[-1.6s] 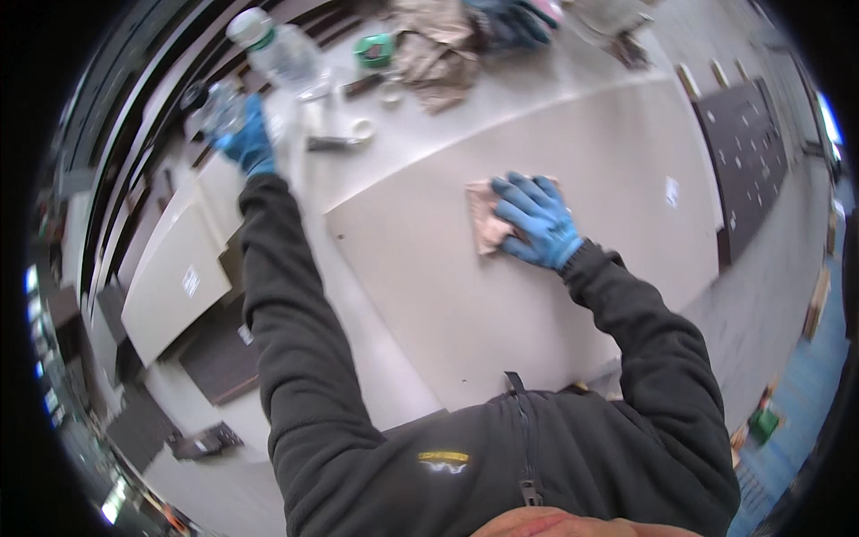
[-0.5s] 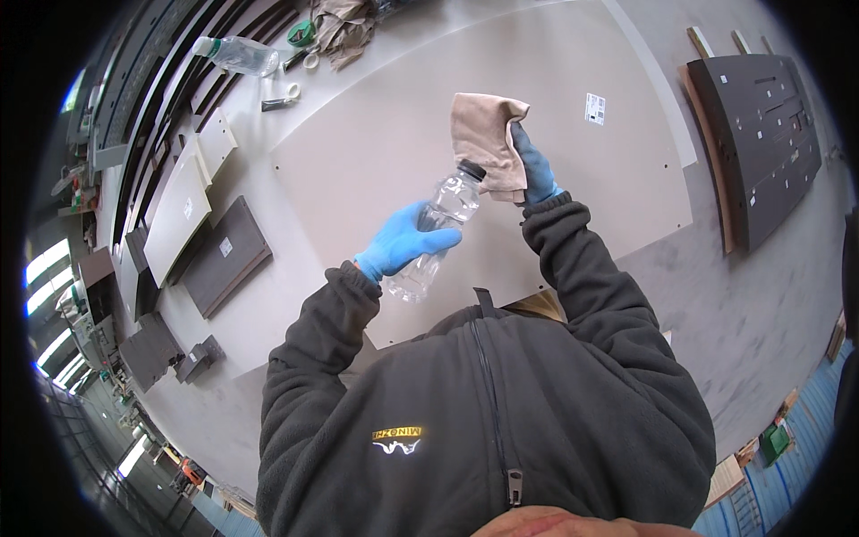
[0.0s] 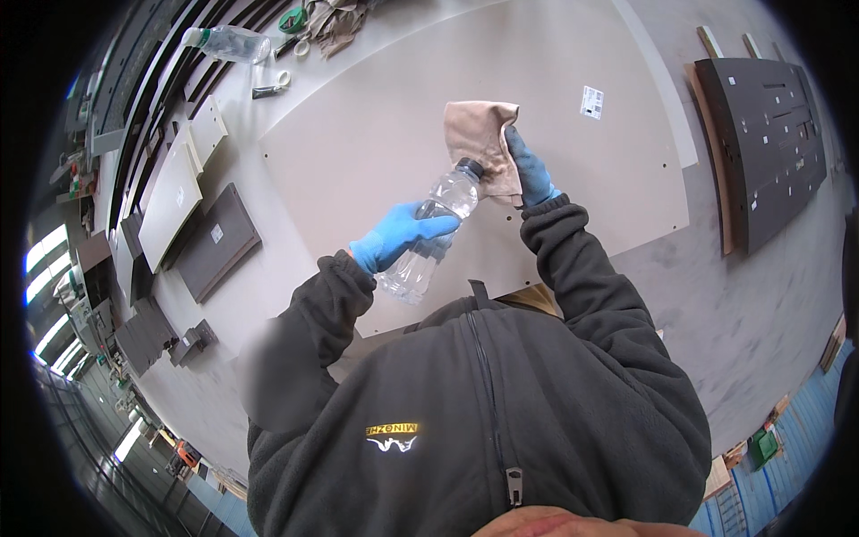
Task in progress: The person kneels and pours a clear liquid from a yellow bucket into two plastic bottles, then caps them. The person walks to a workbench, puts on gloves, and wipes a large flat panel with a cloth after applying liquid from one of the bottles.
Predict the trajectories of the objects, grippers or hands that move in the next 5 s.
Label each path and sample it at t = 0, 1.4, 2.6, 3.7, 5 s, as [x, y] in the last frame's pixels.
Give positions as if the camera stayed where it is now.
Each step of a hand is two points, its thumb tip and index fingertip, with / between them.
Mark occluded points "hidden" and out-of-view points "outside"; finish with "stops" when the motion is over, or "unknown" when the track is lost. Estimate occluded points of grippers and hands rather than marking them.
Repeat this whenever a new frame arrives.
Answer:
clear plastic bottle with black cap: [432, 228] [416, 245] [242, 146] [216, 100] hidden
folded pale pink cloth: [483, 148] [454, 170] [523, 76] [272, 149] [421, 310]
left hand: [452, 219]/[454, 226] [431, 223]/[437, 241] [271, 140]/[254, 129] [227, 84]/[209, 92] [342, 343]/[374, 311]
right hand: [511, 126]/[469, 128] [477, 143]/[438, 161] [512, 81]/[518, 65] [271, 174]/[260, 148] [429, 327]/[401, 316]

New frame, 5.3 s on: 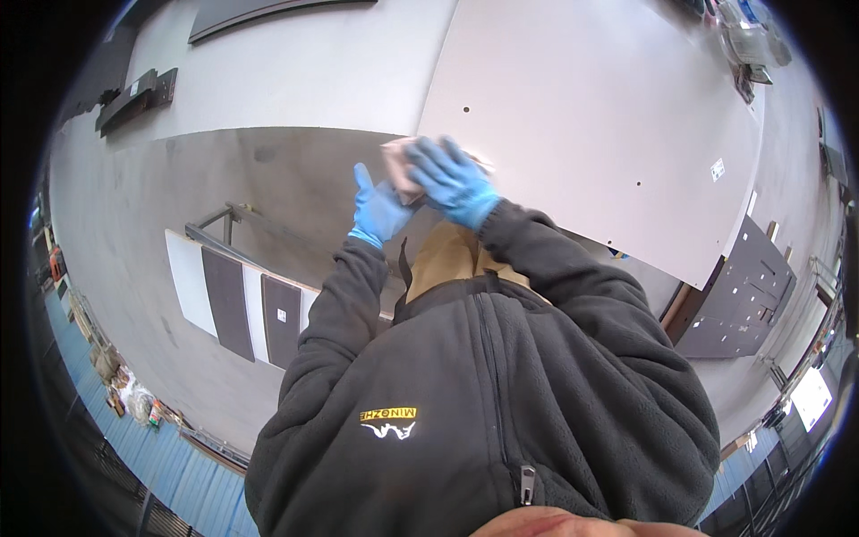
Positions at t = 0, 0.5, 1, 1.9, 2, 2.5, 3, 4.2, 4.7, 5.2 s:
folded pale pink cloth: [427, 169] [467, 172] [687, 255] [697, 242] [724, 196] [689, 269] [696, 257] [696, 245] [712, 227] [711, 231]
left hand: [354, 163]/[416, 162] [359, 163]/[415, 167] [379, 157]/[405, 163] [359, 164]/[368, 165] [353, 168]/[360, 170] [354, 169]/[364, 168] [364, 163]/[375, 163] [365, 158]/[376, 159] stops
right hand: [441, 198]/[428, 171] [458, 210]/[468, 162] [674, 243]/[693, 249] [698, 239]/[716, 233] [722, 197]/[738, 191] [696, 268]/[710, 257] [703, 249]/[716, 241] [702, 238]/[715, 237] [711, 227]/[722, 228] [709, 228]/[722, 226]

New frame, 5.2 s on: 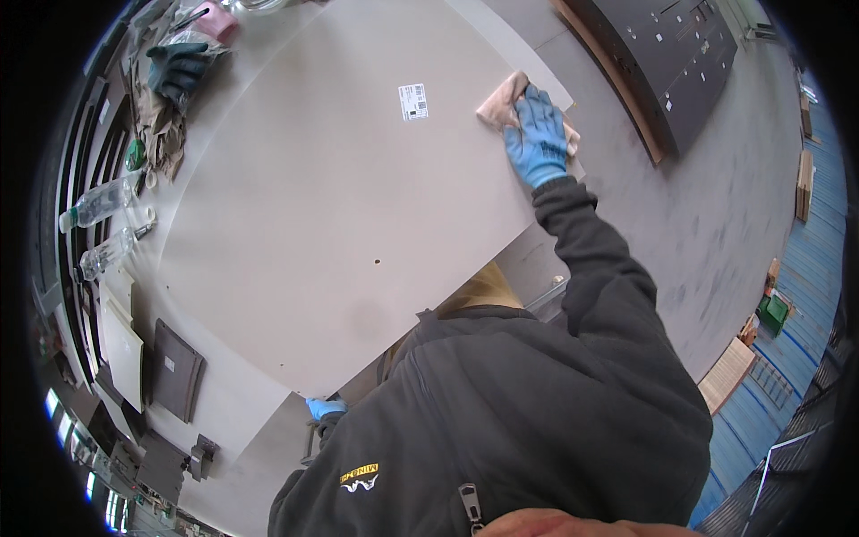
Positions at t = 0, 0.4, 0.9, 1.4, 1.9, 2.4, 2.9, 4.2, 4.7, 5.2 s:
folded pale pink cloth: [521, 115] [499, 172] [499, 172] [499, 172] [499, 172] [499, 172] [498, 77] [435, 0] outside [369, 51]
left hand: [303, 390]/[310, 377] [303, 389]/[310, 376] [303, 392]/[311, 379] [302, 393]/[310, 381] [304, 394]/[312, 383] [303, 393]/[312, 383] [302, 392]/[311, 383] [293, 228]/[262, 208] stops
right hand: [502, 137]/[512, 109] [532, 119]/[539, 113] [531, 112]/[535, 117] [528, 107]/[531, 113] [528, 110]/[532, 113] [562, 118]/[588, 102] [475, 116]/[492, 72] [406, 28]/outside [361, 8]/outside [357, 76]/[345, 38]

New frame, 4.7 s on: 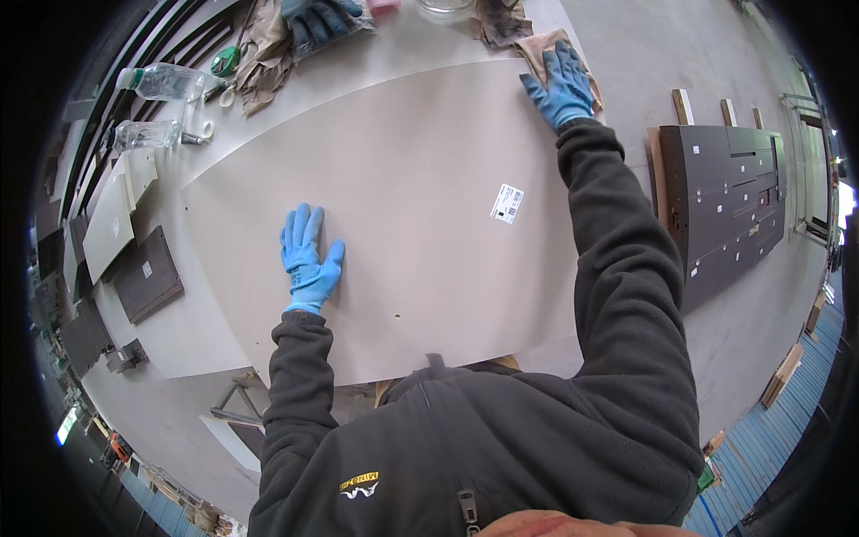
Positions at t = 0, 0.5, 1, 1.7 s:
folded pale pink cloth: [557, 70] [492, 118] [419, 117] [454, 108]
right hand: [515, 79]/[547, 47] [474, 143]/[485, 99] [392, 160]/[398, 108] [485, 34]/[496, 32]

